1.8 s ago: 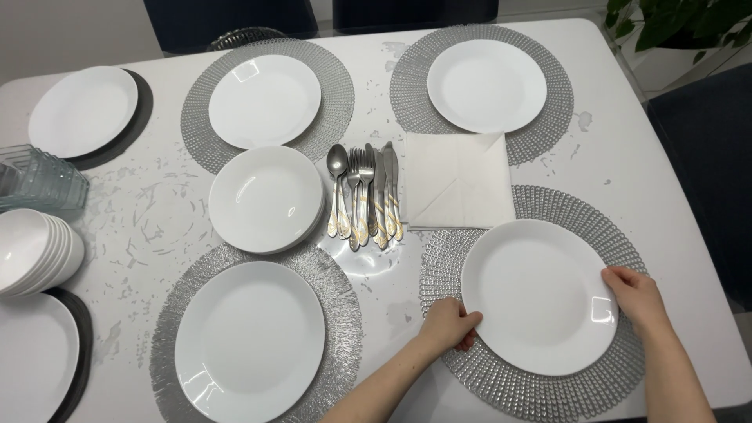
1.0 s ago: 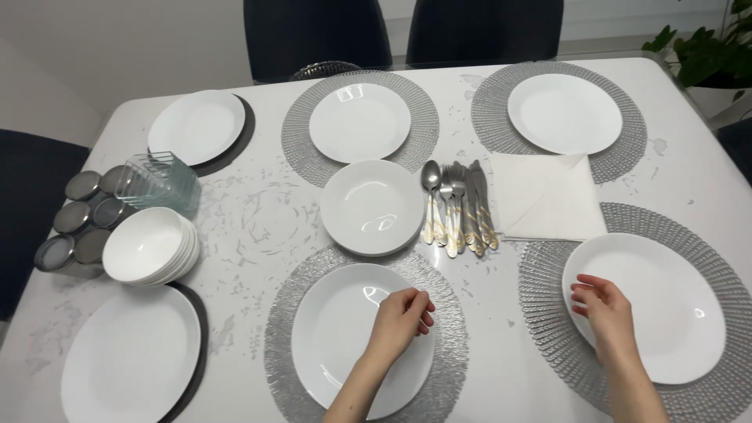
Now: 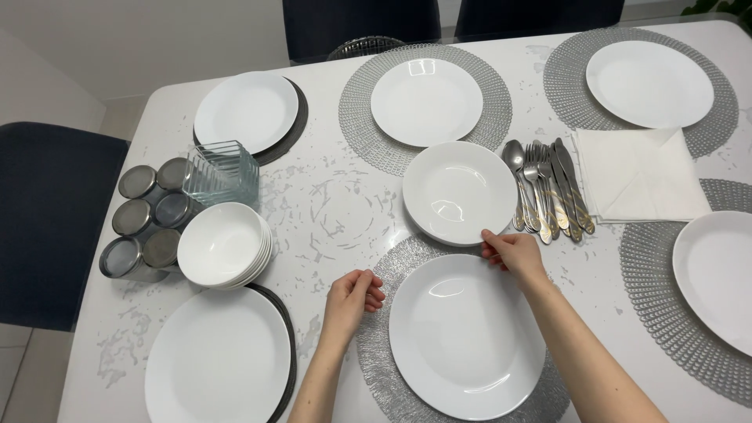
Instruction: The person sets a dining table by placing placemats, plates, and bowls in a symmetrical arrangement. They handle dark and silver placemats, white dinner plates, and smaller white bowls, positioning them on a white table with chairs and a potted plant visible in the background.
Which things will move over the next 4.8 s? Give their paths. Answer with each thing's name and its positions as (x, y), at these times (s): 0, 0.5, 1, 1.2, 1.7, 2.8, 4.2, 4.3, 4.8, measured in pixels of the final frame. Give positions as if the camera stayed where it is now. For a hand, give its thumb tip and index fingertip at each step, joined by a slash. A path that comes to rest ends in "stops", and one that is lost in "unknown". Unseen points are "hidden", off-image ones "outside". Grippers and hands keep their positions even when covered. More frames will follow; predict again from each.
small white plate: (459, 192) (461, 194) (462, 196) (461, 203) (454, 242) (335, 145) (245, 110) stops
left hand: (369, 273)/(382, 286) (370, 280)/(383, 292) (361, 286)/(376, 303) (374, 288)/(382, 278) (412, 284)/(382, 263) (333, 201)/(300, 193) (268, 149)/(247, 151) (268, 150)/(246, 151) (264, 150)/(254, 155)
right hand: (483, 233)/(483, 247) (485, 236)/(484, 246) (486, 230)/(488, 243) (488, 237)/(485, 249) (489, 279)/(488, 297) (465, 254)/(454, 261) (486, 255)/(475, 255) (486, 254)/(477, 256) (491, 246)/(475, 252)

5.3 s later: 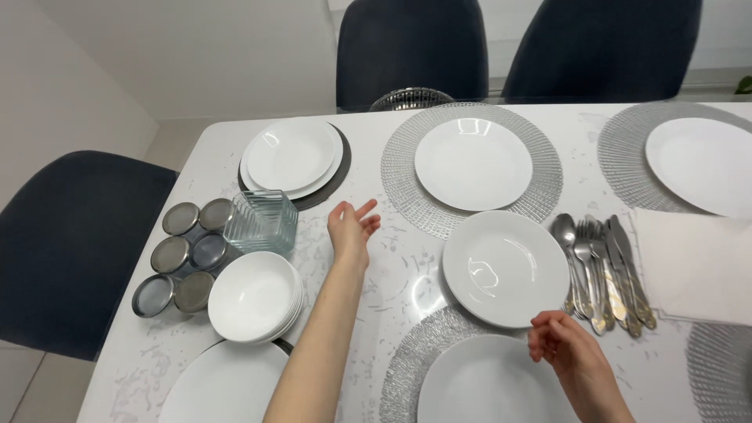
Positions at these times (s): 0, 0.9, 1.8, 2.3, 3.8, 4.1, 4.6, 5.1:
small white plate: (505, 268) (505, 268) (506, 272) (504, 279) (505, 185) (483, 167) (474, 161) (473, 164)
left hand: (348, 206)/(346, 203) (484, 311)/(490, 331) (484, 318)/(496, 329) (484, 327)/(496, 339) (450, 301)/(476, 321) (437, 291)/(460, 308) stops
right hand: (553, 322)/(535, 327) (642, 357)/(624, 360) (657, 367)/(642, 369) (626, 367)/(609, 371) (518, 227)/(544, 253) (494, 203)/(510, 218) (485, 196)/(478, 206) (485, 201)/(487, 208)

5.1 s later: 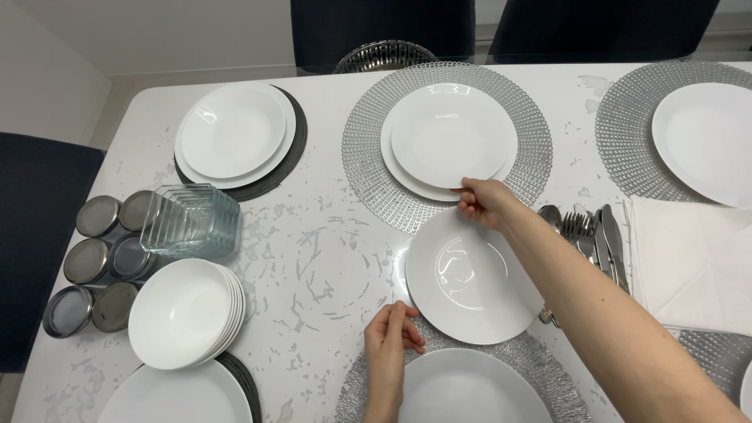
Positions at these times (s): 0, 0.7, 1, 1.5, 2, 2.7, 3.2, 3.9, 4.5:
small white plate: (475, 276) (475, 276) (475, 276) (475, 276) (477, 264) (484, 273) (498, 369) (645, 401) outside
left hand: (400, 303)/(418, 318) (393, 325)/(413, 340) (395, 364)/(415, 374) (401, 388)/(420, 400) (391, 385)/(410, 396) (383, 390)/(410, 402) (439, 403)/(419, 366) outside/(545, 384) (605, 369)/(581, 342)
right hand: (464, 180)/(466, 188) (494, 198)/(490, 201) (535, 297)/(519, 295) (507, 312)/(494, 323) (498, 299)/(494, 313) (503, 301)/(493, 316) (542, 373)/(539, 400) (689, 418)/(663, 376) outside

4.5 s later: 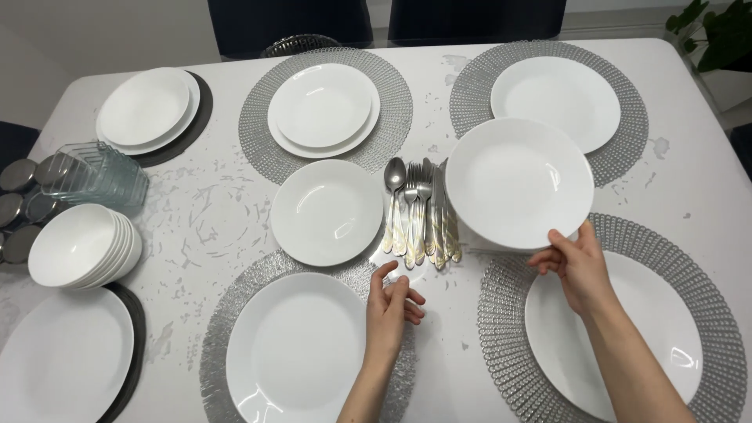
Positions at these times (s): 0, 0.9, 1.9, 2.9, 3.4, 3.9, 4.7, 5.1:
small white plate: (518, 183) (564, 105) (558, 103) (549, 106) stops
left hand: (403, 278)/(400, 265) (409, 262)/(400, 254) (402, 267)/(395, 260) (297, 288)/(297, 279) (309, 248)/(298, 246) (304, 241)/(304, 251) (310, 250)/(320, 269) (313, 254)/(321, 268)
right hand: (552, 232)/(560, 226) (572, 154)/(583, 147) (576, 149)/(576, 146) (427, 266)/(422, 257) (399, 275)/(392, 265) (396, 273)/(391, 264) (403, 274)/(396, 267) (426, 270)/(419, 261)

